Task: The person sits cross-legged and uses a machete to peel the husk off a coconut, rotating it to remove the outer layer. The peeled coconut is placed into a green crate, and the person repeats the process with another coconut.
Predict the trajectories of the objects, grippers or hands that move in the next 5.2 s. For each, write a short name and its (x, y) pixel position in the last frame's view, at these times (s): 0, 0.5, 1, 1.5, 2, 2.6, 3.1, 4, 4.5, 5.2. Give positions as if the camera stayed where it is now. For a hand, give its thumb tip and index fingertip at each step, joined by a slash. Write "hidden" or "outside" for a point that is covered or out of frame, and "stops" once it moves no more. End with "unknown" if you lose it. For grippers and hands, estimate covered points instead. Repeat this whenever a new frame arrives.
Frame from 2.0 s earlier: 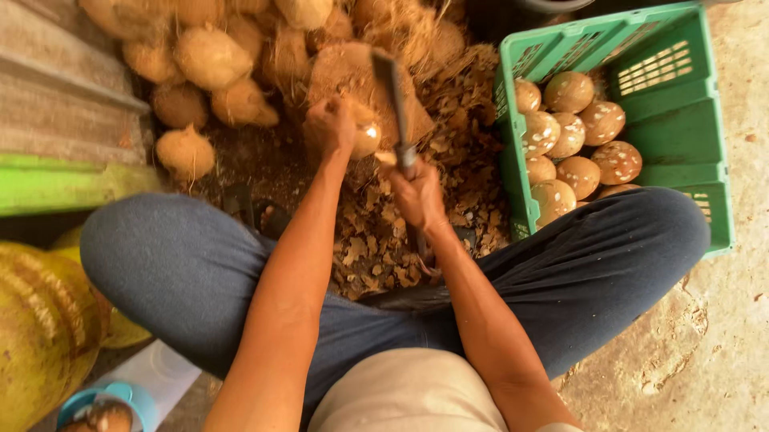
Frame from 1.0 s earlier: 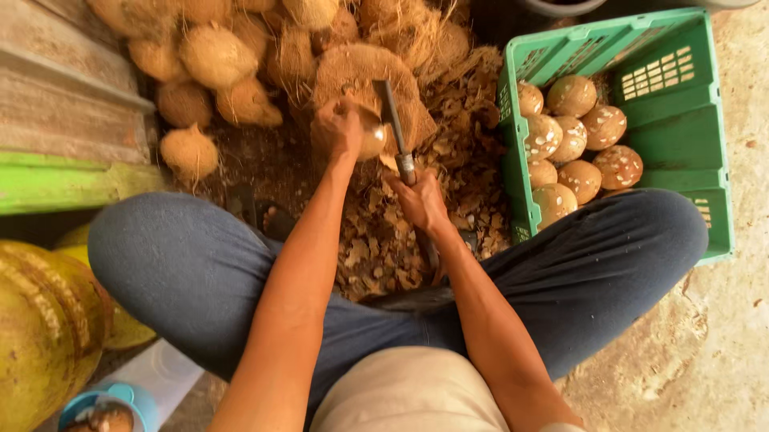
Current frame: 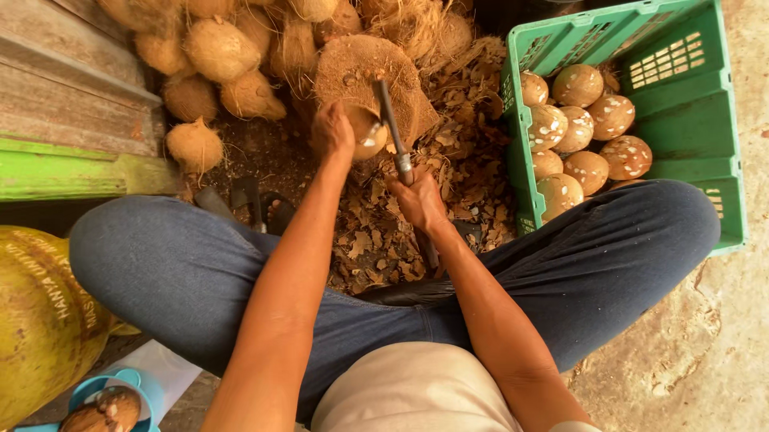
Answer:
machete with dark wooden handle: (400, 152) (403, 157) (412, 144) (422, 141) (416, 143) (404, 159) (401, 161) (401, 150) (421, 138) (398, 161)
left hand: (334, 99)/(344, 122) (347, 102)/(353, 116) (347, 101)/(351, 116) (348, 106)/(354, 121) (327, 118)/(338, 129) (326, 114)/(332, 124) (327, 107)/(328, 117) (343, 89)/(349, 116) (339, 98)/(347, 118) (332, 94)/(338, 116)

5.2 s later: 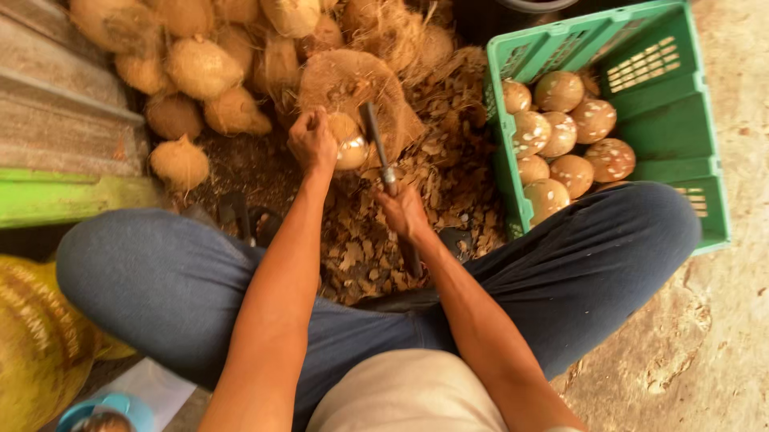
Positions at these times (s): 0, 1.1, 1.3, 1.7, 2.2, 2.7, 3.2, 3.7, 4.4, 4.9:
machete with dark wooden handle: (386, 167) (408, 148) (390, 163) (408, 145) (429, 139) (399, 160) (393, 165) (409, 142) (387, 159) (401, 150)
left hand: (317, 101)/(324, 123) (336, 112)/(330, 124) (329, 105)/(325, 117) (326, 104)/(329, 124) (332, 105)/(338, 125) (333, 109)/(339, 127) (340, 107)/(336, 130) (322, 107)/(331, 129) (329, 110)/(336, 127) (333, 110)/(338, 129)
right hand: (377, 190)/(385, 200) (385, 173)/(388, 184) (381, 190)/(386, 197) (396, 172)/(407, 186) (396, 167)/(403, 187) (386, 174)/(393, 189) (381, 189)/(387, 198) (389, 167)/(401, 182) (377, 179)/(387, 194) (383, 175)/(392, 192)

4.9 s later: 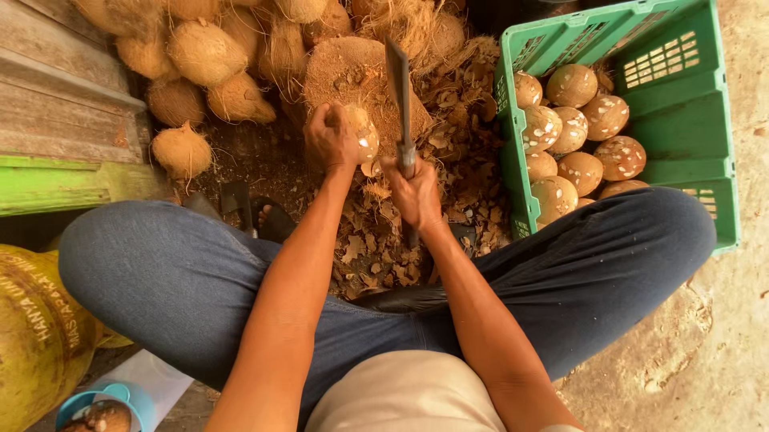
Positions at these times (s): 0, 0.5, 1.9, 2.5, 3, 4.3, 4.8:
machete with dark wooden handle: (406, 144) (407, 137) (389, 153) (398, 150) (401, 146) (410, 141) (400, 148)
left hand: (337, 102)/(342, 121) (343, 102)/(331, 106) (345, 102)/(329, 112) (321, 100)/(327, 117) (322, 103)/(329, 123) (351, 102)/(339, 113) (336, 103)/(348, 115)
right hand: (388, 169)/(396, 187) (391, 165)/(400, 181) (380, 183)/(385, 191) (385, 176)/(391, 190) (389, 174)/(396, 187) (398, 164)/(406, 173) (388, 169)/(399, 187)

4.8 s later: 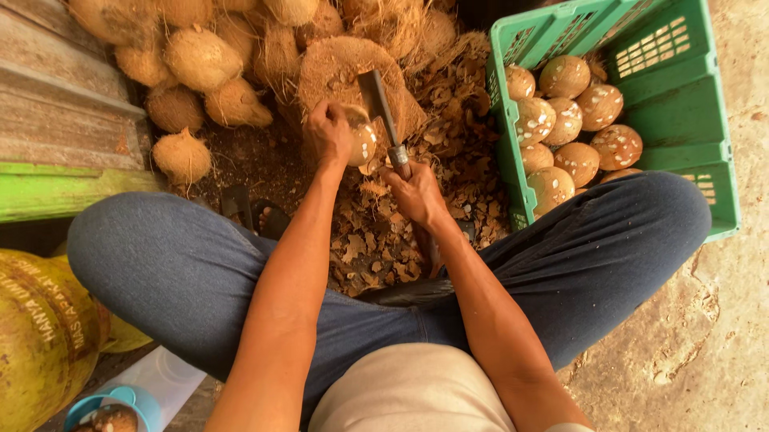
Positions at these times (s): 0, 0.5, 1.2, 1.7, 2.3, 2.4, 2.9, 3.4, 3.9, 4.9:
brown coconut with white chipped spots: (356, 136) (357, 137) (352, 140) (357, 140) (347, 140) (346, 141) (343, 143) (347, 147) (348, 147) (337, 147)
machete with dark wooden handle: (395, 146) (410, 139) (392, 150) (388, 155) (385, 152) (393, 142) (395, 144) (379, 164) (386, 158) (377, 170)
left hand: (332, 106)/(344, 117) (332, 114)/(338, 119) (331, 101)/(329, 122) (327, 111)/(339, 128) (317, 104)/(324, 113) (315, 106)/(325, 121) (308, 115)/(324, 127) (316, 117)/(327, 133) (314, 114)/(327, 130) (305, 123)/(314, 132)
right hand: (385, 168)/(396, 185) (389, 165)/(394, 183) (385, 176)/(394, 187) (386, 175)/(390, 187) (375, 175)/(384, 183) (378, 169)/(386, 184) (375, 167)/(383, 184) (372, 181)/(380, 196) (376, 176)/(383, 174) (373, 188)/(380, 189)

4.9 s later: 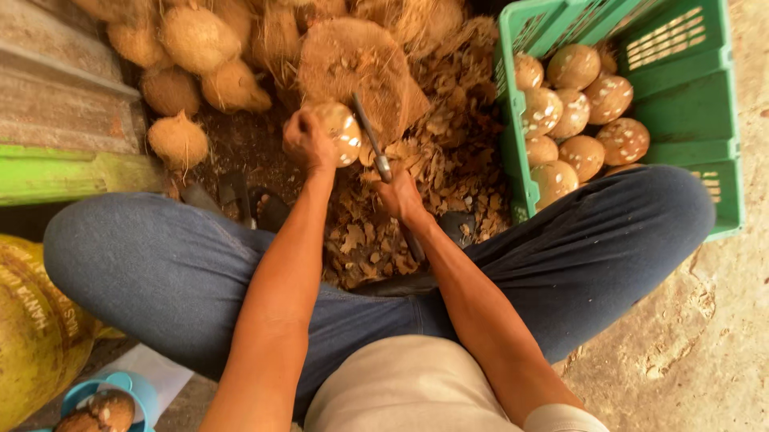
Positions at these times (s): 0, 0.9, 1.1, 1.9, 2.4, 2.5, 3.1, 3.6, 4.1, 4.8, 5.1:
machete with dark wooden handle: (379, 157) (377, 157) (381, 149) (380, 154) (385, 150) (391, 138) (382, 147) (395, 137) (391, 126) (389, 146) (398, 135)
left hand: (306, 107)/(315, 117) (302, 109)/(314, 118) (303, 93)/(314, 115) (316, 100)/(313, 118) (322, 102)/(315, 117) (321, 101)/(314, 118) (317, 93)/(317, 111) (307, 92)/(316, 108) (311, 95)/(324, 110) (323, 100)/(331, 107) (317, 99)/(321, 120)
right hand: (374, 175)/(381, 177) (371, 172)/(380, 183) (369, 180)/(379, 184) (376, 177)/(380, 187) (377, 176)/(386, 184) (382, 170)/(389, 177) (376, 175)/(386, 177) (387, 160)/(394, 165) (374, 151)/(382, 168) (377, 162)/(384, 177) (383, 153)/(392, 171)

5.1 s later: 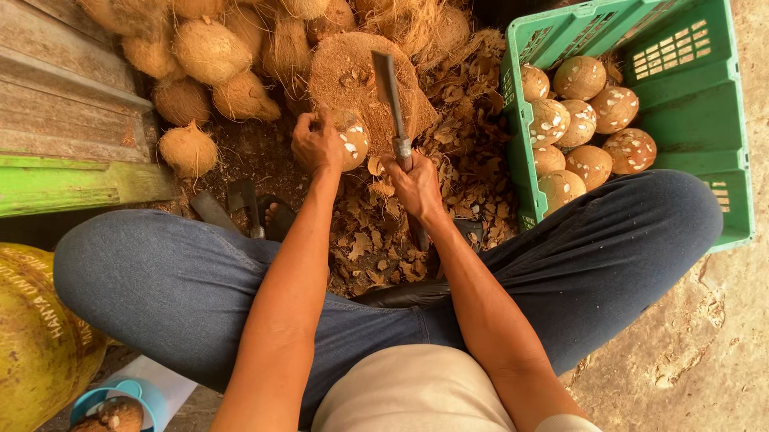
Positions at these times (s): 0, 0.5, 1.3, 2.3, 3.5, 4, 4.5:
machete with dark wooden handle: (401, 140) (391, 147) (387, 155) (381, 162) (406, 139) (396, 148) (383, 154)
left hand: (322, 104)/(325, 125) (324, 104)/(326, 125) (320, 106)/(323, 127) (318, 110)/(321, 128) (339, 105)/(325, 108) (332, 102)/(335, 116) (326, 113)/(332, 119)
right hand: (387, 158)/(395, 176) (377, 162)/(390, 181) (379, 171)/(384, 185) (373, 179)/(382, 191) (389, 162)/(398, 176) (384, 171)/(393, 184) (380, 174)/(386, 188)

